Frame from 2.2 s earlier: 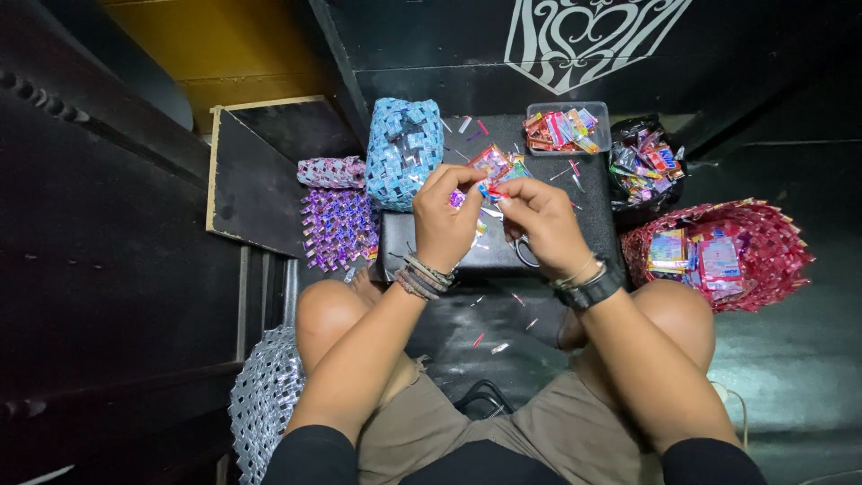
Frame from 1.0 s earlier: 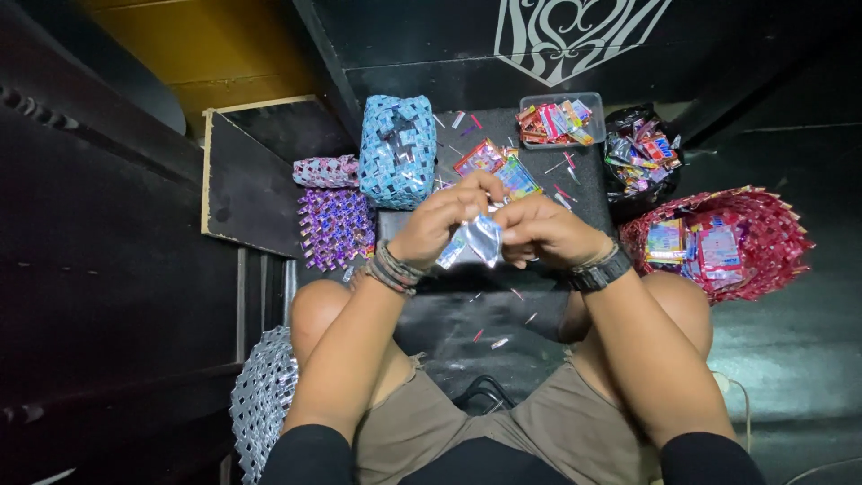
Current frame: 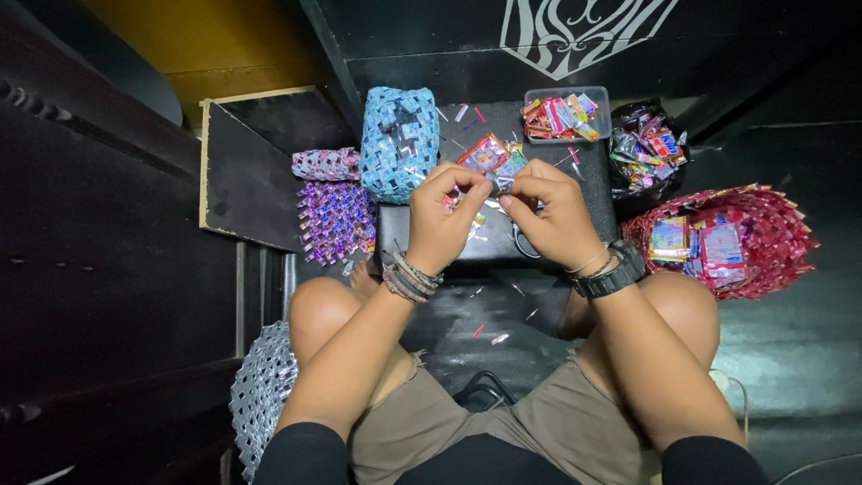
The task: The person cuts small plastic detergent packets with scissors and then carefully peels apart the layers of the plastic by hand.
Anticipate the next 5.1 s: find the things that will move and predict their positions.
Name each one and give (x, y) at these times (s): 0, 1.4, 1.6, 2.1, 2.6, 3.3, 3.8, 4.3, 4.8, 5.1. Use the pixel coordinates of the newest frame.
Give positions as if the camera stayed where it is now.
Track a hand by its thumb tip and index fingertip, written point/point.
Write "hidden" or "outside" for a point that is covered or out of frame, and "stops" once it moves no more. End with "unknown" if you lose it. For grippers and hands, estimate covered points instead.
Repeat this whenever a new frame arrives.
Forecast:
small silver-lined detergent packet piece: (497, 186) (510, 200) (499, 184) (500, 182) (497, 178) (480, 163) (489, 168) (493, 178) (504, 187) (496, 182)
left hand: (489, 183)/(487, 184) (506, 196)/(504, 200) (485, 182)/(483, 188) (508, 196)/(493, 184) (493, 182)/(484, 189) (465, 166)/(463, 172) (481, 176)/(478, 175) (488, 182)/(485, 194) (504, 188)/(488, 204) (488, 180)/(478, 201)
right hand: (502, 198)/(505, 202) (513, 191)/(514, 195) (531, 190)/(520, 195) (513, 184)/(512, 194) (500, 195)/(505, 195) (533, 177)/(520, 176) (497, 185)/(505, 176) (511, 185)/(509, 184) (512, 193)/(514, 203) (507, 199)/(504, 192)

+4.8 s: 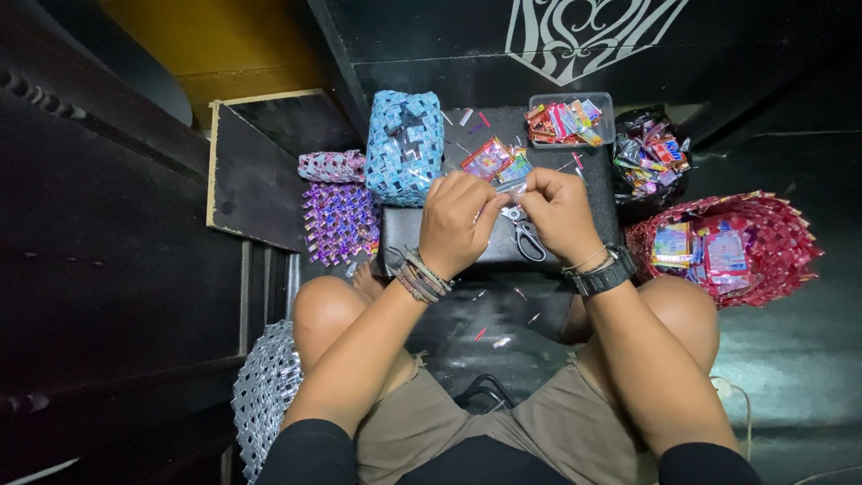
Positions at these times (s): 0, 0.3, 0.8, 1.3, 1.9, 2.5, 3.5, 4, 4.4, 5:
small silver-lined detergent packet piece: (509, 190) (502, 185) (508, 194) (509, 182) (514, 192) (498, 180) (506, 176) (513, 178) (497, 181) (495, 213)
left hand: (509, 191)/(493, 207) (494, 183)/(484, 203) (497, 192)/(487, 210) (517, 203)/(505, 187) (507, 197)/(500, 205) (483, 182)/(480, 190) (506, 196)/(505, 201) (510, 200)/(513, 202) (484, 201)/(487, 206) (493, 196)/(501, 200)
right hand: (517, 197)/(519, 207) (512, 203)/(509, 196) (520, 201)/(516, 204) (517, 196)/(515, 199) (528, 198)/(528, 210) (527, 195)/(517, 192) (515, 189)/(515, 183) (566, 154)/(541, 186) (519, 212)/(513, 176) (508, 214)/(510, 224)

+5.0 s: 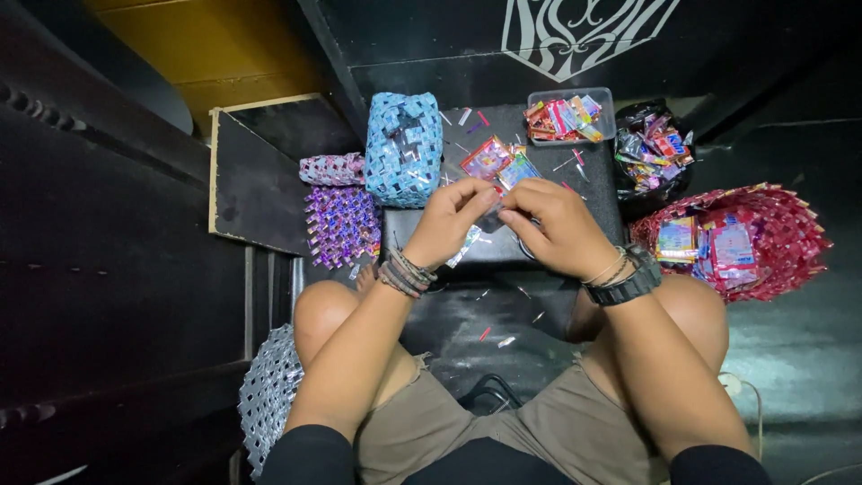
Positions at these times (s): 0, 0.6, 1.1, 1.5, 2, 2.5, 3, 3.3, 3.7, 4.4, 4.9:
small silver-lined detergent packet piece: (493, 210) (505, 191) (508, 193) (506, 190) (509, 204) (512, 196) (504, 194) (503, 193) stops
left hand: (491, 193)/(499, 198) (490, 191)/(491, 183) (498, 194)/(500, 184) (484, 182)/(489, 172) (482, 195)/(497, 186) (495, 194)/(499, 199) (491, 186)/(497, 198) (493, 190)/(494, 199) (488, 185)/(492, 196) (485, 180)/(490, 180) (492, 182)/(494, 184)
right hand: (505, 211)/(507, 222) (510, 197)/(517, 164) (513, 195)/(508, 182) (527, 181)/(511, 166) (538, 195)/(525, 193) (536, 192)/(516, 186) (514, 182)/(516, 192) (514, 180)/(517, 196) (510, 179)/(515, 193) (509, 178)/(508, 190) (503, 178)/(502, 178)

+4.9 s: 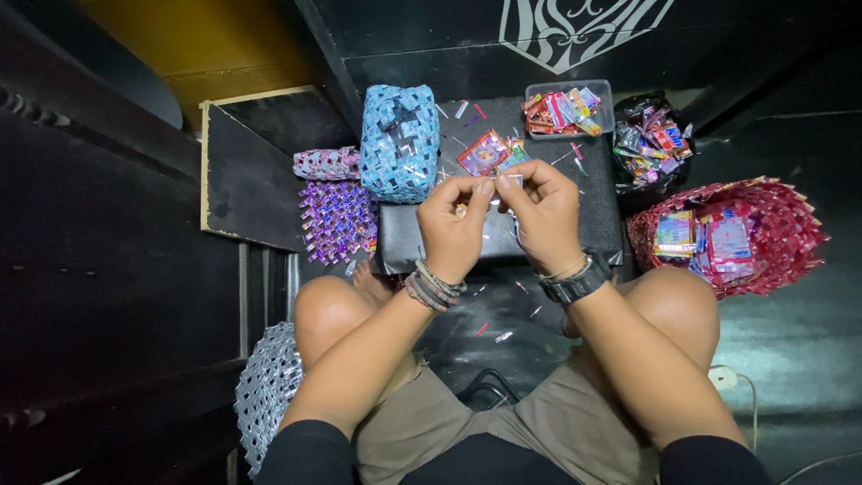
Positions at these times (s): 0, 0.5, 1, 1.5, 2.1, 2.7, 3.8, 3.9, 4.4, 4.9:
small silver-lined detergent packet piece: (496, 189) (491, 188) (487, 188) (494, 181) (496, 189) (500, 183) (504, 173) (505, 171) (500, 177) (501, 180)
left hand: (490, 181)/(492, 184) (477, 180)/(491, 182) (478, 186)/(482, 182) (476, 180)/(478, 176) (487, 183)/(490, 183) (483, 175)/(486, 174) (483, 165)/(496, 165) (482, 164)/(495, 164) (497, 171)/(496, 173) (480, 173)/(489, 167)
right hand: (501, 178)/(500, 177) (501, 173)/(500, 175) (495, 176)/(495, 176) (511, 164)/(504, 175) (496, 173)/(497, 176) (523, 166)/(508, 173) (533, 151)/(515, 162) (535, 152)/(515, 164) (514, 161)/(504, 172) (528, 164)/(515, 172)

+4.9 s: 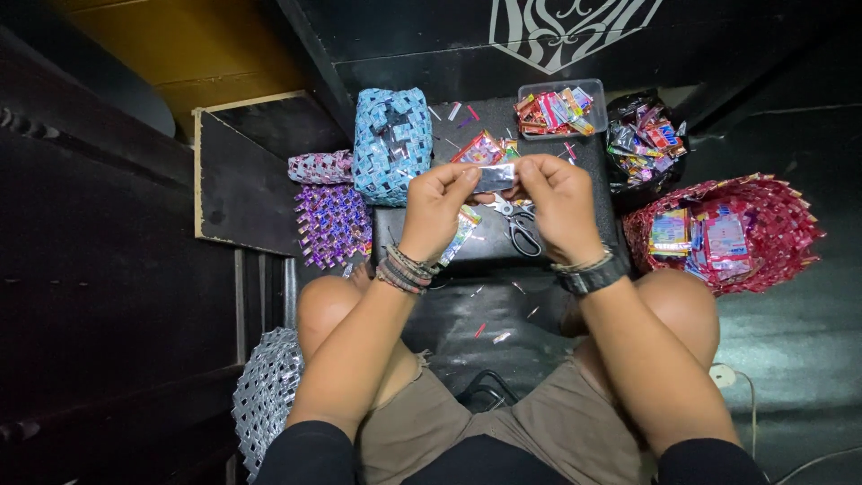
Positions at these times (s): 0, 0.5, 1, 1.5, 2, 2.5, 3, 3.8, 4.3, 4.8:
small silver-lined detergent packet piece: (496, 178) (500, 184) (508, 172) (489, 182) (498, 188) (497, 202) (484, 196) (522, 216) (520, 233) (536, 217)
left hand: (475, 171)/(484, 165) (485, 183)/(494, 166) (496, 194)/(492, 161) (473, 188)/(484, 153) (477, 184)/(493, 168) (500, 195)/(497, 175) (463, 184)/(467, 179) (507, 205)/(493, 230) (511, 240)/(497, 209) (533, 203)/(523, 204)
right hand: (522, 161)/(510, 169) (519, 178)/(512, 169) (524, 173)/(526, 163) (511, 182)/(505, 175) (519, 190)/(516, 201) (506, 222)/(520, 220) (477, 217)/(500, 199) (498, 215)/(548, 181) (529, 233)/(556, 218) (520, 209)/(570, 201)

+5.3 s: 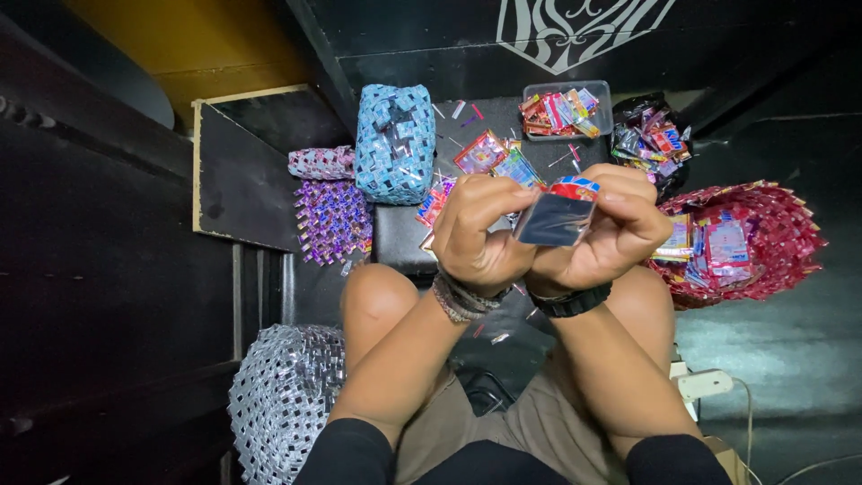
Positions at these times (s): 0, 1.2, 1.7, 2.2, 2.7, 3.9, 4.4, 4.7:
small silver-lined detergent packet piece: (556, 216) (540, 277) (538, 299) (539, 318) (515, 307) (491, 266) (489, 254) (502, 217)
left hand: (557, 200)/(533, 189) (545, 271)/(543, 257) (545, 293)/(527, 276) (543, 327)/(522, 300) (515, 327)/(485, 294) (475, 261)/(466, 262) (465, 252)/(472, 238) (507, 233)/(499, 203)
right hand: (568, 211)/(601, 196) (538, 249)/(565, 256) (538, 303)/(553, 269) (531, 312)/(552, 292) (534, 311)/(552, 298) (544, 239)/(515, 239) (502, 251)/(509, 211) (519, 226)/(537, 192)

